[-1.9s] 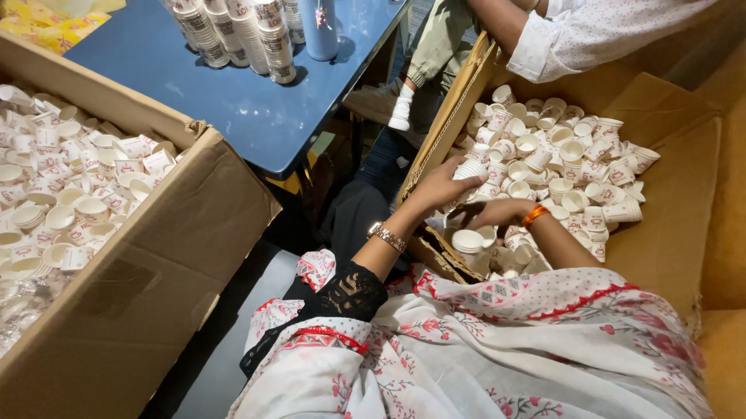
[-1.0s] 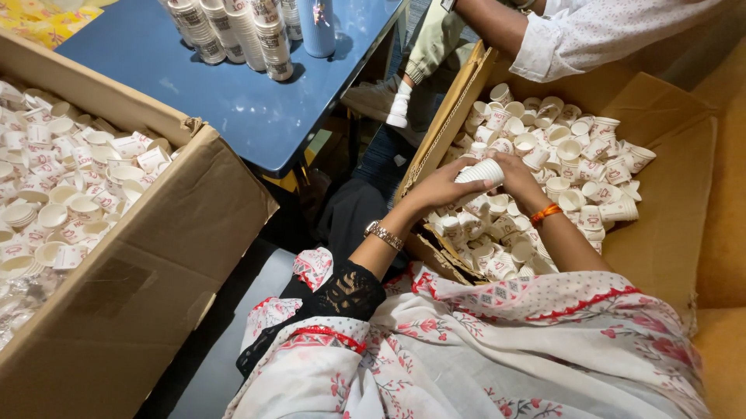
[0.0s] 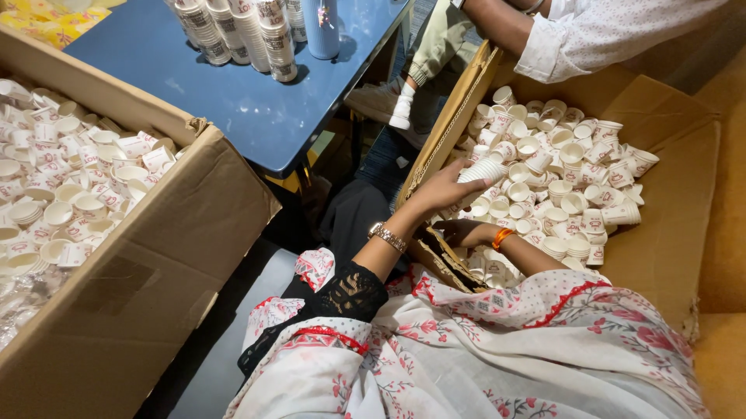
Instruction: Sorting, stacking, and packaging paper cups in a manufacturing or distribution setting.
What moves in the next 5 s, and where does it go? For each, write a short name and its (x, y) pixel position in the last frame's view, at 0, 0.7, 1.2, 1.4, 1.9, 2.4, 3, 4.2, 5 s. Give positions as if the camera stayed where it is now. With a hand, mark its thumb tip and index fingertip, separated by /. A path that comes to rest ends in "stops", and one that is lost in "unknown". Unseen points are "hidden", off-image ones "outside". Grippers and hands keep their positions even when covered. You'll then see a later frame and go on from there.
tall stack of paper cups: (481, 172) (482, 172) (477, 166) (474, 164) (474, 158) (478, 162) (475, 162) (471, 163) (486, 167)
white printed paper cup: hidden hidden hidden (511, 143) (485, 144) hidden hidden hidden hidden
left hand: (487, 182)/(472, 165) (488, 183)/(470, 163) (486, 176)/(470, 156) (485, 177)/(469, 158) (487, 172)/(472, 143) (491, 176)/(478, 162) (488, 173)/(478, 156) (485, 176)/(471, 148) (489, 188)/(481, 162)
right hand: (445, 249)/(432, 229) (443, 233)/(439, 231) (471, 202)/(477, 195) (501, 163)/(513, 133) (497, 164)/(494, 153) (501, 154)/(501, 127) (479, 199)/(493, 178) (497, 158)/(491, 137) (514, 147)/(506, 129)

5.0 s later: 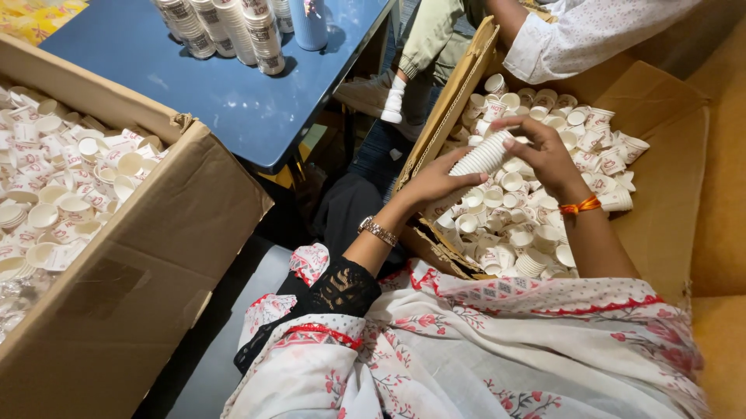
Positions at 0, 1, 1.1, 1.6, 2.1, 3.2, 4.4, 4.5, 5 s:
tall stack of paper cups: (481, 157) (461, 187) (456, 178) (442, 134) (292, 81) (279, 101) (284, 95) stops
left hand: (485, 179)/(476, 152) (477, 131)/(485, 165) (452, 115)/(474, 140) (371, 111)/(396, 101) (272, 98)/(265, 80) (296, 114)/(242, 87) (100, 277)/(82, 266) (110, 283)/(97, 274) (127, 280)/(125, 281)
right hand: (510, 136)/(502, 118) (529, 130)/(533, 112) (497, 171)/(493, 151) (457, 157)/(474, 134) (271, 74)/(287, 54) (462, 99)/(494, 80) (152, 188)/(165, 186) (155, 189)/(168, 187) (159, 190)/(173, 189)

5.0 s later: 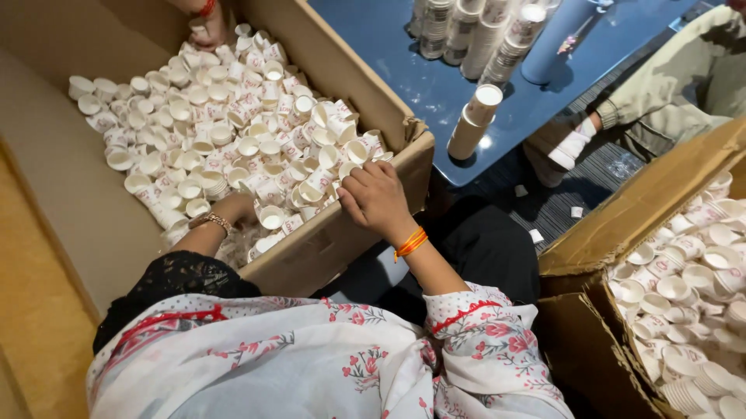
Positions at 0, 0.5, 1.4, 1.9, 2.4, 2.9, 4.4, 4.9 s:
tall stack of paper cups: (473, 122) (473, 122) (473, 122) (473, 122) (473, 122) (481, 146) (545, 280) (555, 334)
clear plastic sleeve: hidden (240, 226) (457, 227) (499, 182) (477, 115) (490, 127) (559, 282) (573, 333)
left hand: (249, 224)/(246, 223) (265, 183)/(263, 182) (472, 206)/(477, 196) (469, 151)/(479, 157) (463, 124)/(468, 120) (466, 135)/(471, 133) (529, 245)/(534, 235) (539, 304)/(537, 277)
right hand: (339, 190)/(349, 190) (342, 194)/(349, 192) (498, 203)/(502, 195) (508, 127)/(501, 130) (509, 113)/(500, 131) (505, 141)/(501, 151) (573, 217)/(555, 221) (572, 230)/(554, 233)

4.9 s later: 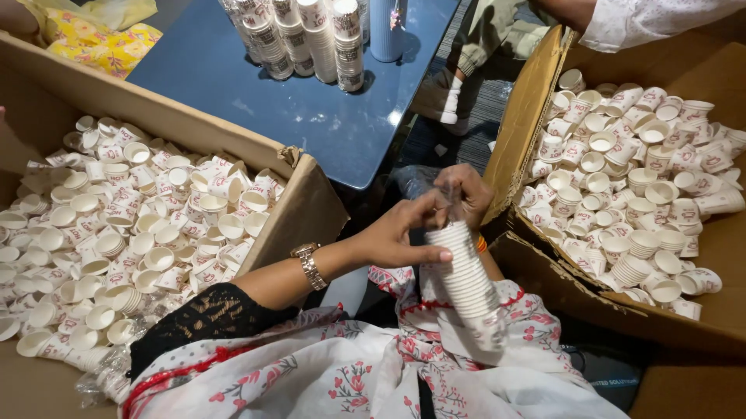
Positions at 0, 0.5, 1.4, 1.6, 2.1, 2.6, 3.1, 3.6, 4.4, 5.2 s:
tall stack of paper cups: (466, 277) (423, 237) (393, 237) (392, 236) (398, 183) (372, 55) (383, 46) stops
clear plastic sleeve: (466, 274) (425, 235) (394, 236) (393, 236) (399, 182) (373, 55) (383, 46) stops
left hand: (447, 257)/(437, 233) (434, 198)/(428, 163) (414, 181)/(405, 179) (411, 180)/(409, 179) (374, 148)/(384, 160) (420, 189)/(403, 179) (434, 234)/(448, 216) (473, 285)/(478, 274) (574, 196)/(564, 184) (588, 157)/(573, 151)
right hand: (448, 177)/(444, 185) (460, 159)/(455, 166) (416, 187)/(416, 195) (411, 196)/(411, 200) (384, 173)/(388, 143) (363, 87)/(392, 63) (458, 67)/(455, 57) (598, 184)/(595, 169) (542, 252)/(528, 220) (593, 172)/(595, 153)

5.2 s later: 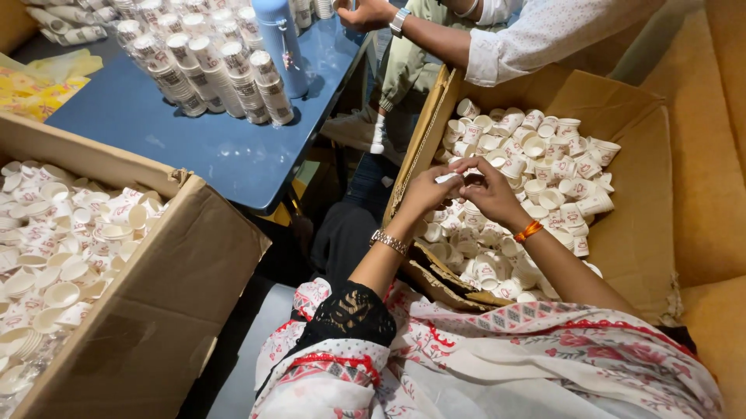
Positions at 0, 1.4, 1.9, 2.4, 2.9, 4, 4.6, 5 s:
short stack of paper cups: (448, 179) (447, 199) (452, 189) (469, 199) (467, 192) (458, 192) stops
white printed paper cup: hidden (462, 247) (472, 191) (471, 198) hidden hidden hidden hidden
left hand: (460, 178)/(455, 174) (445, 211)/(440, 183) (457, 211)/(456, 174) (487, 219)/(478, 177) (484, 202)/(458, 177) (475, 204)/(449, 182) (476, 204)/(449, 174) (472, 210)/(457, 185)
right hand: (463, 191)/(459, 174) (458, 241)/(465, 241) (472, 190)/(459, 200) (471, 201)/(477, 210) (468, 258)/(466, 244) (480, 283)/(481, 274) (494, 230)/(485, 226) (465, 194)/(461, 189)

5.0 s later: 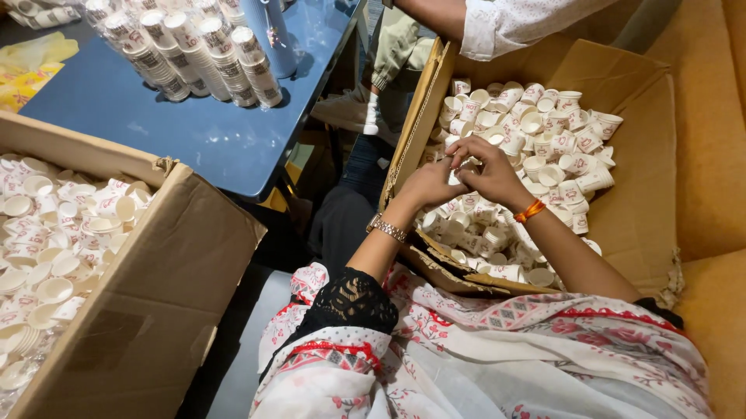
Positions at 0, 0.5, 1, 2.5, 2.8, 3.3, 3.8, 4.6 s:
short stack of paper cups: (456, 175) (460, 163) (458, 165) (454, 156) (460, 157) (462, 159) (474, 176) (466, 144)
white printed paper cup: hidden hidden hidden (507, 149) (494, 169) hidden hidden hidden
left hand: (470, 189)/(454, 163) (475, 169)/(455, 149) (473, 174)/(450, 149) (470, 167)/(445, 145) (475, 165)/(458, 140) (477, 171)/(460, 144) (483, 193)/(474, 150) (473, 165)/(459, 125)
right hand: (463, 173)/(459, 167) (559, 194)/(567, 181) (480, 243)/(478, 217) (489, 158)/(491, 130) (484, 190)/(470, 167) (475, 142)/(454, 132) (491, 135)/(507, 106) (507, 164)/(510, 149)

